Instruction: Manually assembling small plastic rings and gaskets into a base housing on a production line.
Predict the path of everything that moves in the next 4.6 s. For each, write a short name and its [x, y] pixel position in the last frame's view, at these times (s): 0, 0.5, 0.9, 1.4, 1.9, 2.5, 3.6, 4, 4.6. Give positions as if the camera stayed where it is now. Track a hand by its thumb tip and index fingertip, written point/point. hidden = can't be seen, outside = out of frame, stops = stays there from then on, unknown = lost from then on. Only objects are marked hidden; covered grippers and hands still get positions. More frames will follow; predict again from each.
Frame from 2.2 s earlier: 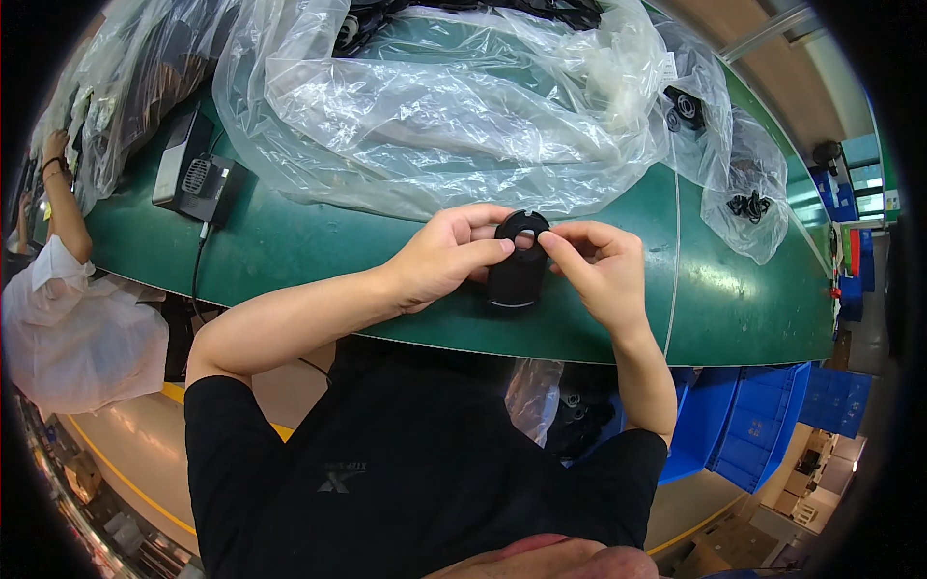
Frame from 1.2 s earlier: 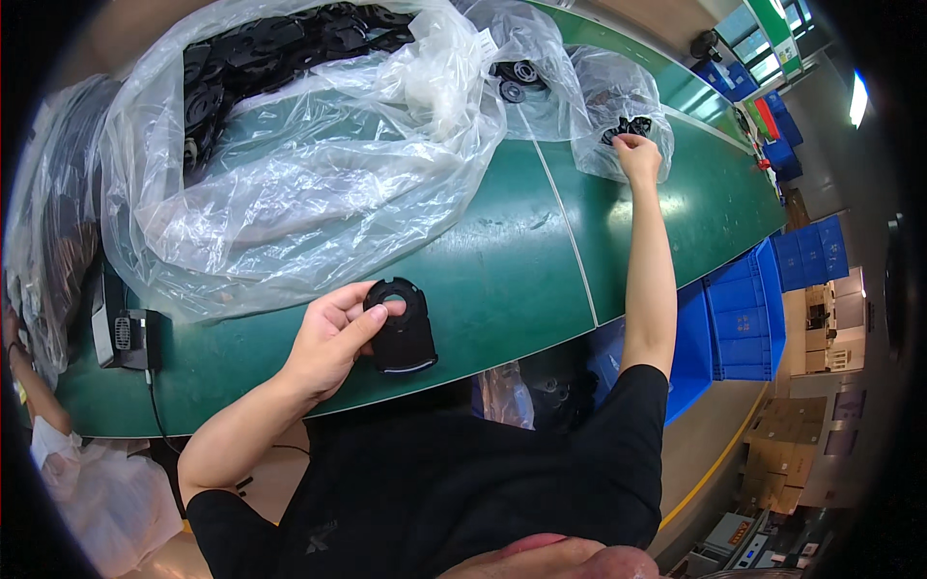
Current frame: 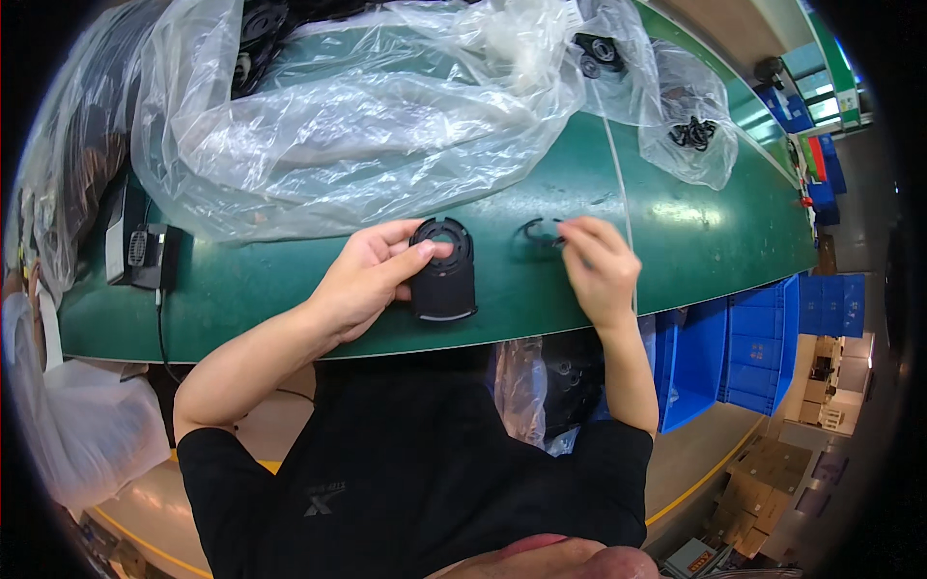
black plastic base housing with round hole: [443, 269] [441, 261] [449, 266] [450, 264] [445, 284] [444, 293] [441, 265] stops
black C-shaped plastic ring: [543, 233] [525, 249] [497, 250] [452, 244] [456, 256] [454, 270] [447, 245] [454, 250] [448, 241]
left hand: [428, 242]/[440, 232] [423, 232]/[439, 223] [432, 243]/[452, 226] [435, 250]/[462, 225] [438, 256]/[459, 245] [438, 261]/[454, 251] [438, 272]/[446, 235] [436, 279]/[443, 241] [437, 270]/[443, 234]
right hand: [580, 236]/[574, 223] [526, 266]/[539, 228] [498, 269]/[511, 217] [461, 270]/[467, 216] [460, 266]/[466, 218] [456, 255]/[452, 240] [459, 270]/[470, 223] [466, 273]/[479, 251] [466, 272]/[477, 233]

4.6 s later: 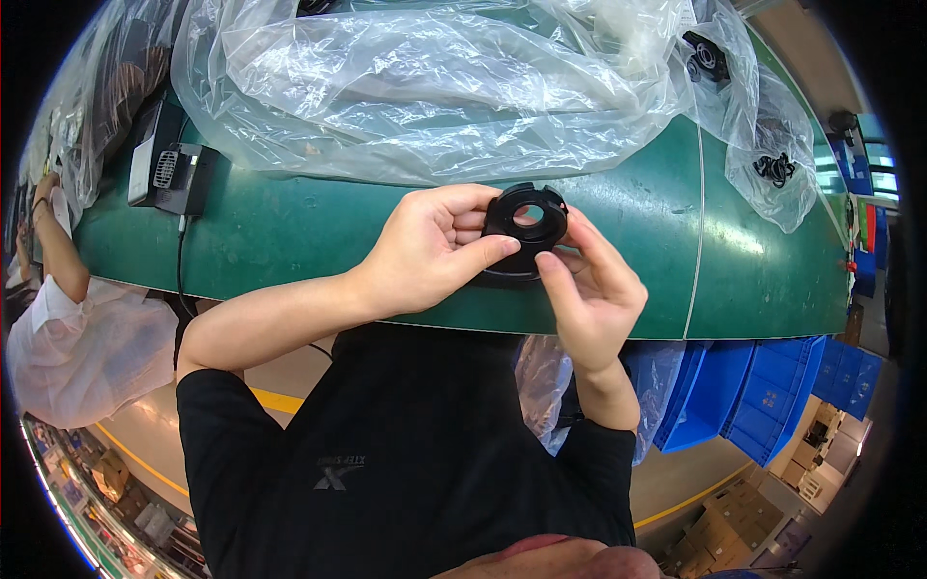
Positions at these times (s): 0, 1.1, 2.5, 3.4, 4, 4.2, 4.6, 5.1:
black plastic base housing with round hole: [520, 236] [525, 250] [523, 253] [509, 270] [486, 274] [491, 279] [529, 252] [530, 250]
black C-shaped plastic ring: [529, 217] [538, 242] [533, 238] [517, 240] hidden hidden hidden hidden
left hand: [511, 246]/[524, 207] [508, 264]/[527, 227] [513, 265]/[529, 233] [515, 267]/[538, 223] [504, 239]/[517, 230] [511, 236]/[530, 229] stops
right hand: [540, 255]/[564, 216] [532, 272]/[578, 238] [533, 265]/[556, 255] [543, 257]/[554, 247] [523, 246]/[521, 233] [537, 243]/[532, 239] [542, 244]/[553, 210] [540, 240]/[554, 206]

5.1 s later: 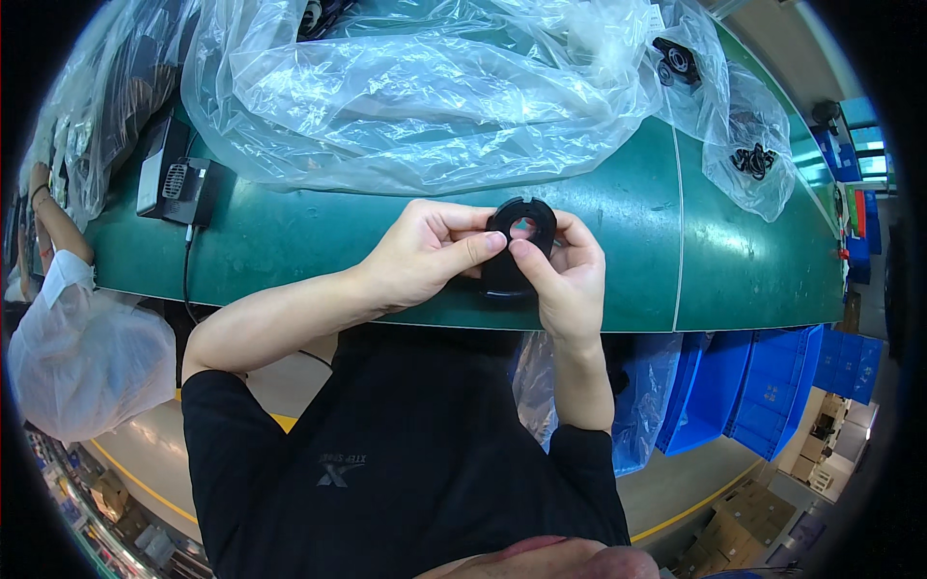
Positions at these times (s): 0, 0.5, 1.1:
black plastic base housing with round hole: [516, 249] [507, 276] [585, 387]
left hand: [502, 236]/[519, 225] [498, 239]/[509, 255] [489, 254]/[507, 248]
right hand: [524, 239]/[536, 207] [542, 242]/[534, 225] [597, 381]/[597, 373]

